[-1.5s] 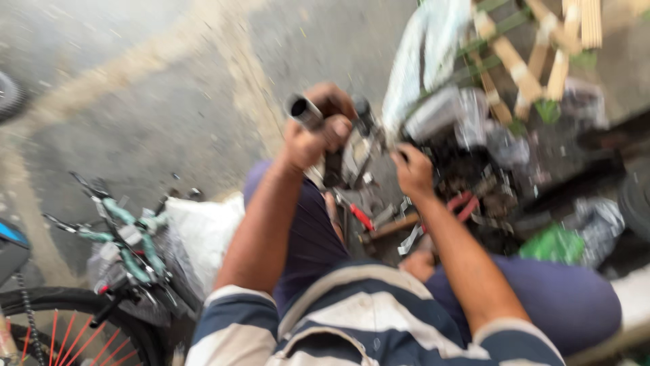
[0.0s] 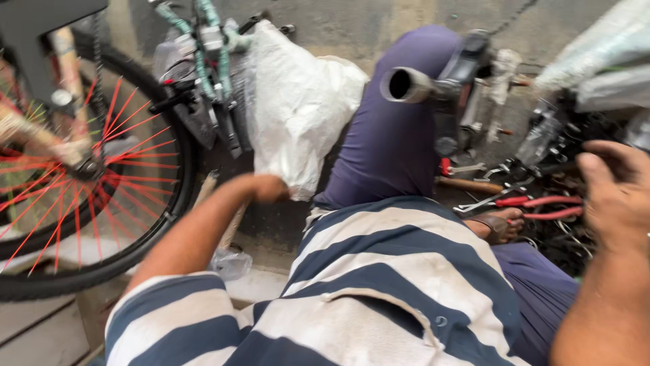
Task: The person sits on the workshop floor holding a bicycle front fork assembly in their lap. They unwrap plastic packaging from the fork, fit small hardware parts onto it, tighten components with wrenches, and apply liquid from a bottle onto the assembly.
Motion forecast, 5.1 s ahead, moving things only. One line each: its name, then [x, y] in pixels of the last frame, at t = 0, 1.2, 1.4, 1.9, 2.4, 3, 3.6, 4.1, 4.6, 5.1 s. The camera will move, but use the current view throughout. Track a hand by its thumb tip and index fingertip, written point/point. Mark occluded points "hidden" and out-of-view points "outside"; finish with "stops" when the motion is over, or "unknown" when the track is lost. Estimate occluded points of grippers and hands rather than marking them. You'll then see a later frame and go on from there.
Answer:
black bicycle suspension fork: [462, 86] [462, 86] [462, 86] [464, 99] [457, 103] [444, 101] [446, 102] [452, 95] stops
dirty brown rag: hidden [605, 231] [605, 231] [630, 231] [563, 133] [538, 115] [565, 102] [497, 103] [500, 84] [541, 56]
left hand: [293, 194]/[284, 197] [286, 105]/[287, 105] [381, 106]/[392, 59] [433, 64]/[428, 55] [442, 82]/[435, 67] [445, 85]/[435, 74] [444, 85]/[435, 77] [450, 83]/[437, 72] [447, 82]/[434, 72] [445, 85]/[432, 77]
right hand: [583, 155]/[589, 146] [476, 158]/[499, 142] [456, 177]/[463, 166] [600, 216]/[614, 213] [530, 152]/[534, 142] [548, 117]/[540, 127] [598, 100]/[582, 113] [507, 71]/[506, 82] [508, 78]/[508, 87] [530, 78]/[528, 84]

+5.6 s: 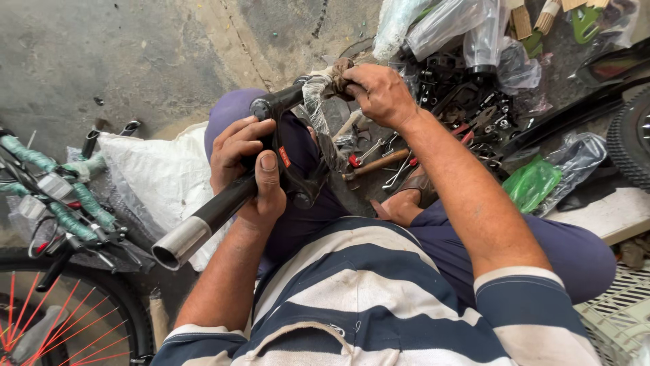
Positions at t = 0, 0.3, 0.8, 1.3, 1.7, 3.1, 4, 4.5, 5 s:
black bicycle suspension fork: [295, 144] [295, 148] [295, 147] [295, 146] [295, 147] [269, 141] [224, 112] [290, 151] [290, 151]
dirty brown rag: [343, 79] [340, 100] [360, 88] [362, 99] [361, 124] [433, 114] stops
oil bottle with green cap: hidden hidden hidden hidden hidden hidden [452, 325] [504, 338] [441, 201]
left hand: [271, 151]/[258, 145] [270, 149]/[255, 140] [272, 152]/[257, 142] [272, 149]/[255, 141] [270, 151]/[253, 143] [376, 139]/[358, 117] [307, 114]/[304, 105] [386, 156]/[389, 147] [374, 208]/[362, 194]
right hand: [348, 86]/[347, 80] [346, 72]/[353, 81] [368, 65]/[367, 63] [367, 59]/[373, 69] [362, 132]/[360, 119] [613, 307]/[629, 307] [447, 342]/[465, 335] [481, 332]/[507, 339] [435, 214]/[461, 190]

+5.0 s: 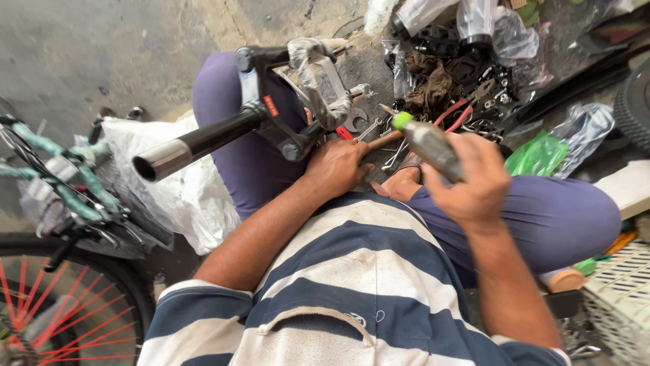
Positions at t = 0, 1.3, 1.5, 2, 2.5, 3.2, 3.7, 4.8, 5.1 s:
oil bottle with green cap: [432, 146] [390, 127] [395, 123] [394, 127] [366, 164] [363, 159] [363, 160] [395, 108] [389, 76]
left hand: [371, 170]/[359, 158] [376, 177]/[363, 165] [376, 178]/[361, 167] [378, 172]/[365, 160] [376, 184]/[368, 143] [372, 182]/[357, 134] [371, 183]/[357, 134] [385, 136]/[368, 100] [390, 150]/[387, 131]
right hand: [427, 162]/[450, 132] [396, 143]/[400, 115] [399, 140]/[406, 115] [398, 145]/[410, 117] [392, 107]/[390, 96] [372, 101]/[361, 89] [376, 112]/[365, 88] [393, 125]/[401, 92] [390, 91]/[398, 64]

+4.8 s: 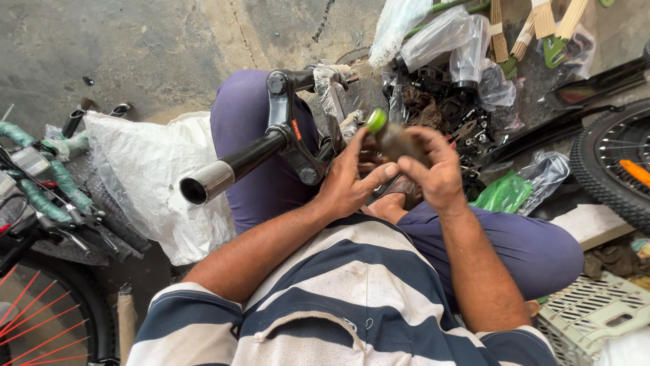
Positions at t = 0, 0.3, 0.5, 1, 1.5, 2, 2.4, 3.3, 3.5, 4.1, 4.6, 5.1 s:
oil bottle with green cap: [400, 144] [399, 116] [395, 113] [396, 113] [380, 161] [380, 161] [380, 162] [379, 161] [379, 161] [379, 160] [404, 144] [411, 104]
left hand: [392, 170]/[376, 133] [391, 182]/[387, 162] [390, 180]/[382, 166] [388, 173]/[381, 163] [391, 164]/[376, 149] [391, 166]/[376, 151] [391, 166]/[377, 151] [390, 167]/[377, 153] [391, 167]/[377, 154] [390, 166]/[376, 150] [390, 164]/[377, 145] [392, 170]/[388, 160]
right hand: [398, 160]/[406, 130] [397, 128]/[409, 106] [394, 127]/[404, 102] [395, 126]/[407, 103] [402, 130]/[400, 106] [388, 100]/[357, 72] [381, 93]/[353, 72] [391, 96]/[354, 82] [386, 95]/[349, 77] [384, 108]/[379, 72] [406, 167]/[429, 123] [405, 118]/[441, 80]

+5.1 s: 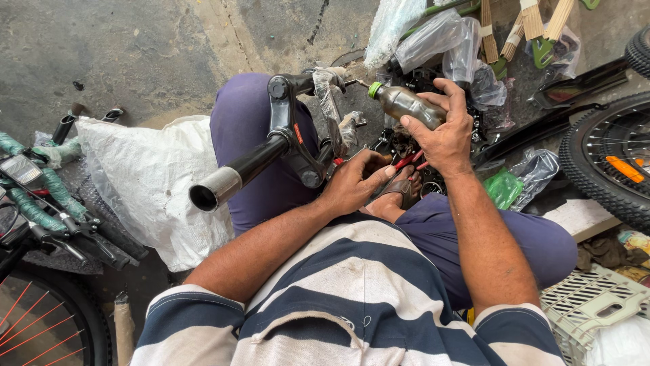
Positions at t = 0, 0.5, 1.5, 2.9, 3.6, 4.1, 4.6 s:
oil bottle with green cap: [408, 106] [410, 104] [412, 112] [367, 144] [375, 177] [376, 181] [370, 186]
left hand: [391, 171]/[386, 161] [390, 169]/[385, 160] [390, 167]/[381, 155] [392, 160]/[372, 127] [395, 198]/[378, 157] [396, 201]/[380, 160] [392, 205]/[383, 166]
right hand: [403, 119]/[437, 81] [405, 118]/[437, 83] [412, 128]/[439, 99] [377, 117]/[367, 91] [366, 32]/[341, 81] [373, 81]/[356, 85] [360, 157]/[361, 124]

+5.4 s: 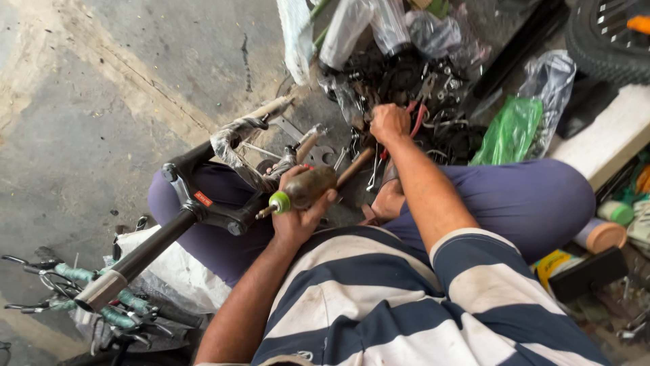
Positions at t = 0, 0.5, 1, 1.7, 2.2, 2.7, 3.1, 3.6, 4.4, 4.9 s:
dirty brown rag: [374, 110] [371, 127] [371, 127] [371, 127] [371, 127] [371, 127] [357, 110] [427, 69] [416, 75] [416, 75]
oil bottle with green cap: [305, 189] [348, 155] [618, 179] [617, 186] [617, 186] [617, 186] [617, 186] hidden hidden hidden
black brake arm: hidden hidden hidden hidden hidden hidden hidden hidden [343, 110] [330, 152]
left hand: [334, 195]/[306, 166] [358, 169]/[339, 144] [316, 196]/[303, 191] [316, 209]/[303, 208] [235, 264]/[211, 267] [235, 249]/[216, 245] [239, 249]/[222, 242] [243, 250]/[226, 243] [284, 247]/[265, 237] [339, 175]/[304, 135]
right hand: [372, 121]/[375, 111] [349, 186]/[383, 114] [602, 186]/outside [602, 193]/outside [594, 169]/[618, 161] [486, 97]/[490, 62] [360, 134]/[354, 131] [399, 86]/[398, 73] [357, 124]/[344, 106] [356, 162]/[331, 154]

